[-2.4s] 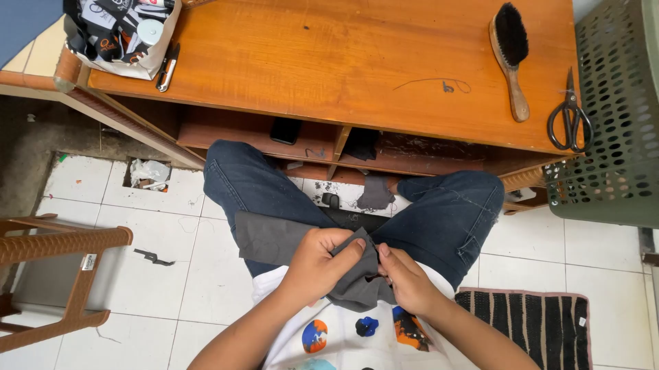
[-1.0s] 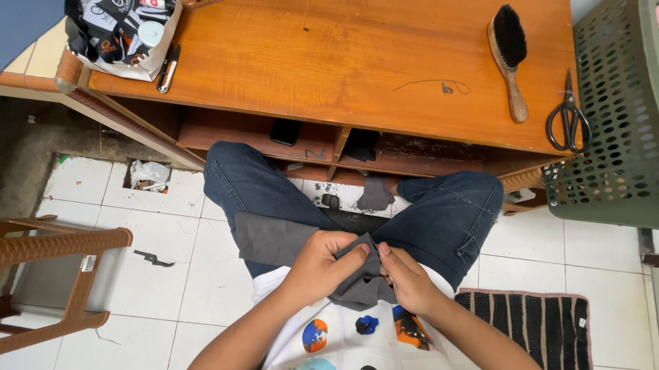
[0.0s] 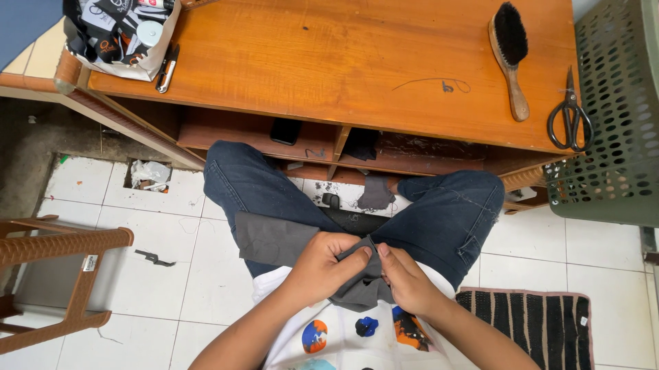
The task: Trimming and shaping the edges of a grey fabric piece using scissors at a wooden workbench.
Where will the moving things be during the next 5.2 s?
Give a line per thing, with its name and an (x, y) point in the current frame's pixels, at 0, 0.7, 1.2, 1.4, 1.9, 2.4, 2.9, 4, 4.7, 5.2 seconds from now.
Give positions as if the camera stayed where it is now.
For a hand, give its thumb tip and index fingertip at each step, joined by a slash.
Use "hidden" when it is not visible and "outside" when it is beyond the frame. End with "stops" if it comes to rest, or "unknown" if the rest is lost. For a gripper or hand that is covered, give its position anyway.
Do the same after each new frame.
small thread snips: (381, 261) (382, 260) (383, 261) (383, 261) (381, 259) (397, 243) (402, 246) (383, 258) stops
left hand: (368, 249)/(339, 267) (369, 250)/(339, 269) (368, 251)/(340, 269) (367, 251)/(339, 269) (367, 251)/(339, 267) (366, 240)/(339, 263) (361, 234)/(366, 251) (366, 245)/(370, 254) stops
right hand: (383, 245)/(388, 277) (385, 245)/(388, 273) (386, 244)/(389, 271) (385, 244)/(388, 272) (385, 244)/(386, 273) (405, 254)/(378, 255) (376, 252)/(379, 254) (386, 241)/(372, 273) (384, 241)/(369, 272) (383, 242)/(363, 270)

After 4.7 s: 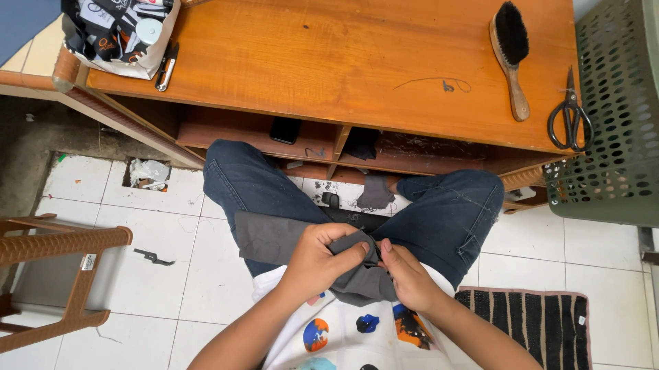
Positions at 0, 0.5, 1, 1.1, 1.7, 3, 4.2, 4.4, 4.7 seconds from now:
grey fabric piece: (292, 243) (293, 241) (293, 242) (293, 242) (293, 242) (292, 243) (331, 252) (331, 251) (336, 237)
small thread snips: (382, 257) (381, 257) (380, 258) (381, 259) (380, 259) (385, 256) (401, 239) (404, 237) (420, 228)
left hand: (365, 244)/(367, 256) (365, 245)/(367, 257) (364, 246)/(368, 257) (364, 246)/(367, 257) (365, 246)/(366, 258) (364, 245)/(368, 255) (305, 200)/(312, 201) (289, 191)/(299, 193) (228, 176)/(241, 174)
right hand: (385, 240)/(370, 272) (384, 242)/(364, 269) (383, 243)/(390, 275) (388, 245)/(375, 268) (384, 244)/(382, 277) (392, 237)/(387, 266) (384, 239)/(384, 252) (386, 236)/(386, 249) (406, 227)/(396, 228)

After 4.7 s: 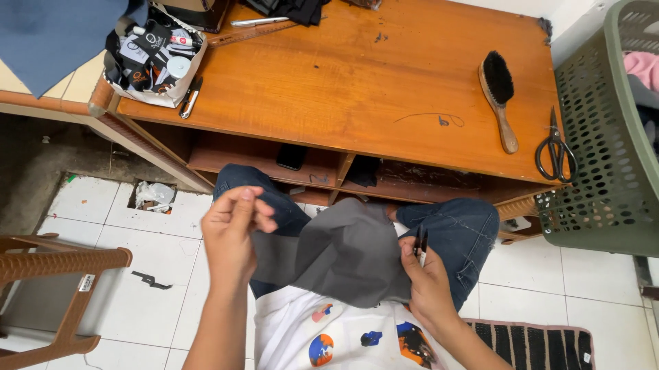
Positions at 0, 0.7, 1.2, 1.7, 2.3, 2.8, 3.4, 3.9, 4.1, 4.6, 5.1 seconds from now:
grey fabric piece: (342, 255) (348, 247) (369, 238) (342, 278) (388, 263) (376, 254) (361, 249) (370, 252) (374, 249) (379, 244) (358, 248)
small thread snips: (421, 248) (449, 238) (491, 266) (443, 274) (502, 261) (557, 263) (547, 268) (561, 269) (561, 265) (561, 263) (548, 264)
left hand: (248, 193)/(260, 192) (172, 201)/(135, 183) (281, 203)/(275, 206) (277, 274)/(309, 243) (319, 265)/(324, 252) (264, 251)/(260, 258) (236, 231)/(201, 236) (242, 241)/(213, 240) (247, 239)/(215, 237) (236, 222)/(220, 224) (200, 208)/(191, 212)
right hand: (408, 246)/(399, 248) (437, 236)/(432, 232) (478, 259)/(463, 263) (415, 279)/(433, 278) (454, 254)/(484, 271) (506, 253)/(535, 273) (493, 259)/(525, 276) (512, 252)/(540, 276) (516, 248)/(541, 273) (519, 244)/(541, 268) (504, 248)/(527, 273)

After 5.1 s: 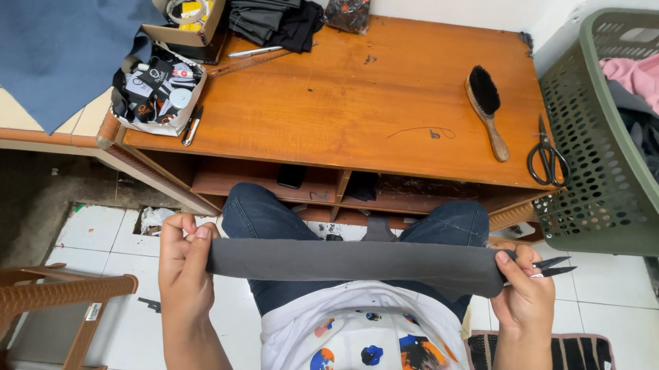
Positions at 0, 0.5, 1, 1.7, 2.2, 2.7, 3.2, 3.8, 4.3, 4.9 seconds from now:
grey fabric piece: (355, 261) (412, 271) (384, 263) (391, 269) (351, 221) (361, 227) (351, 227) (370, 243) (366, 265) (332, 281)
small thread snips: (544, 268) (547, 269) (477, 261) (475, 250) (465, 280) (446, 268) (454, 268) (448, 271) (453, 286) (400, 288)
left hand: (202, 230)/(193, 234) (181, 221)/(105, 200) (403, 284)/(408, 239) (416, 322)/(409, 331) (365, 242)/(381, 262) (340, 239)/(357, 216) (284, 238)/(326, 211) (362, 255)/(379, 250) (379, 262)/(403, 275) (380, 267)/(379, 276)
right hand: (500, 255)/(525, 278) (503, 256)/(531, 278) (420, 264)/(458, 277) (421, 246)/(454, 264) (432, 259)/(448, 284) (418, 250)/(432, 272) (423, 249)/(438, 269) (415, 255)/(432, 276) (407, 277)/(432, 297) (413, 277)/(388, 297)

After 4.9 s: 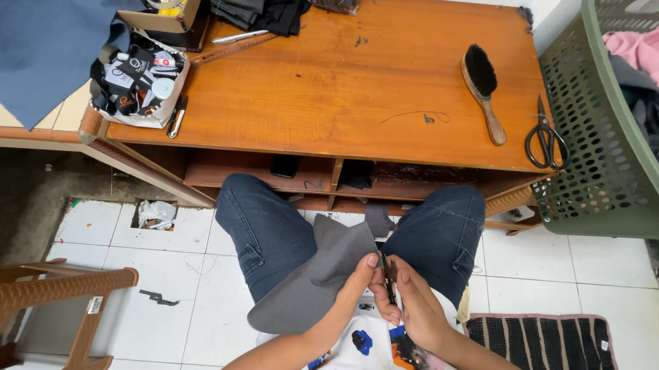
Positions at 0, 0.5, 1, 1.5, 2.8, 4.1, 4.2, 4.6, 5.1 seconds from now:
left hand: (369, 258)/(369, 267) (348, 267)/(374, 258) (366, 265)/(368, 261) (368, 264)/(381, 261) (373, 256)/(385, 280) (376, 256)/(381, 288) (376, 257)/(374, 287) (376, 258)/(380, 281) (378, 257)/(377, 288)

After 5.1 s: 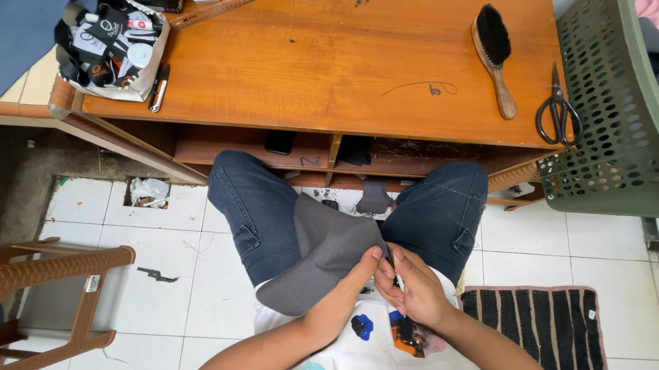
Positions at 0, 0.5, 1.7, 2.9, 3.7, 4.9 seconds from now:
grey fabric piece: (323, 254) (323, 254) (335, 254) (319, 266) (303, 219) (274, 251)
small thread snips: (393, 267) (391, 265) (394, 264) (443, 271) (430, 263) (474, 238)
left hand: (379, 245)/(377, 278) (376, 253)/(387, 255) (380, 247)/(386, 278) (359, 293)/(376, 254) (238, 220)/(269, 219) (157, 224)/(152, 186)
right hand: (395, 248)/(390, 280) (393, 246)/(390, 279) (398, 246)/(391, 280) (407, 275)/(429, 279) (401, 272)/(424, 272) (443, 256)/(465, 251)

